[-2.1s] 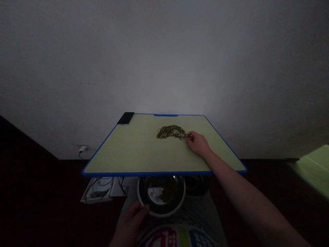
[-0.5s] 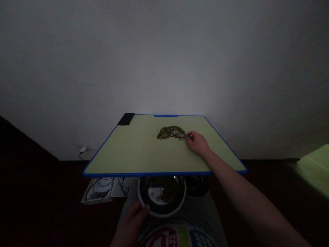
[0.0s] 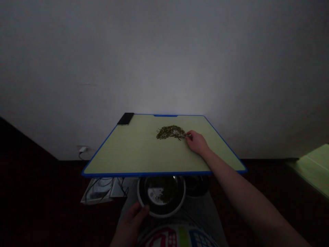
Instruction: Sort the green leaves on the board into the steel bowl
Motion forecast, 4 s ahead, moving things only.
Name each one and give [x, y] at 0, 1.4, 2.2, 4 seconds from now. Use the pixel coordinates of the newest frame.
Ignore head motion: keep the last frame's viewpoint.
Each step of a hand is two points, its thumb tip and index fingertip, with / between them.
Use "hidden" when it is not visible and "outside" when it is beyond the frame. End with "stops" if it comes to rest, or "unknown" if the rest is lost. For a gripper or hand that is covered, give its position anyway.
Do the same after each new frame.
clear plastic scraper: [186, 137] [183, 136] [183, 135] [176, 136]
right hand: [187, 137]/[186, 135] [185, 137]/[185, 135] [185, 137]/[184, 135] [179, 136]/[176, 133]

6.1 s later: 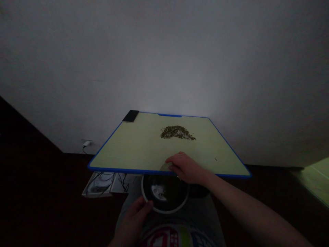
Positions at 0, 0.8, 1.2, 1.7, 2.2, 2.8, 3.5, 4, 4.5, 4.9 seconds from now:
steel bowl: [165, 192] [165, 192] [162, 191] [159, 191] [154, 189] [159, 189] stops
clear plastic scraper: [167, 167] [203, 133] [207, 135] [204, 135] [200, 135] [191, 139] [190, 138] [189, 137] [188, 135] [187, 138]
right hand: [171, 166]/[166, 163] [206, 131]/[204, 129] [210, 133]/[208, 131] [208, 134]/[206, 133] [204, 133]/[202, 132] [194, 137]/[192, 136] [193, 136]/[191, 134] [192, 137]/[190, 135] stops

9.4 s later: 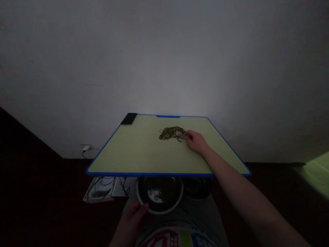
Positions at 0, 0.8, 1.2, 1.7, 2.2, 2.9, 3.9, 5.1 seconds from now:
clear plastic scraper: [184, 137] [182, 136] [181, 138] [182, 137] [182, 138] [182, 137] [175, 148] [164, 168]
right hand: [187, 137]/[184, 135] [185, 137]/[182, 135] [184, 138]/[181, 136] [185, 138]/[183, 136] [186, 139]/[183, 137] [184, 138]/[182, 136] [177, 146]/[176, 145] [167, 168]/[166, 167]

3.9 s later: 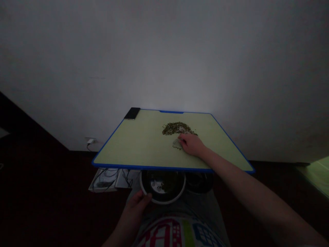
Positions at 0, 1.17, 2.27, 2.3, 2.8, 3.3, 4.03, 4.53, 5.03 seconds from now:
clear plastic scraper: [177, 143] [166, 162] [161, 152] [161, 152] [161, 159] [166, 158] [183, 133] [188, 134] [187, 133]
right hand: [180, 141]/[179, 140] [169, 162]/[169, 161] [164, 150]/[164, 149] [164, 151]/[164, 150] [163, 159]/[162, 157] [169, 156]/[166, 154] [187, 134]/[187, 134] [190, 133]/[192, 133] [190, 133]/[191, 132]

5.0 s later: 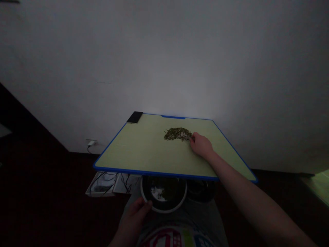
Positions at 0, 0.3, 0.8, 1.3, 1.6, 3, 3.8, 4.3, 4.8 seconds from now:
clear plastic scraper: [189, 139] [188, 139] [187, 139] [189, 138] [189, 138] [186, 139] [180, 143] [174, 149] [177, 151]
right hand: [191, 139]/[193, 138] [191, 139]/[191, 138] [189, 139]/[190, 138] [190, 138]/[191, 138] [191, 138]/[191, 138] [188, 140]/[187, 138] [182, 142]/[180, 140] [176, 147]/[174, 145] [179, 149]/[177, 147]

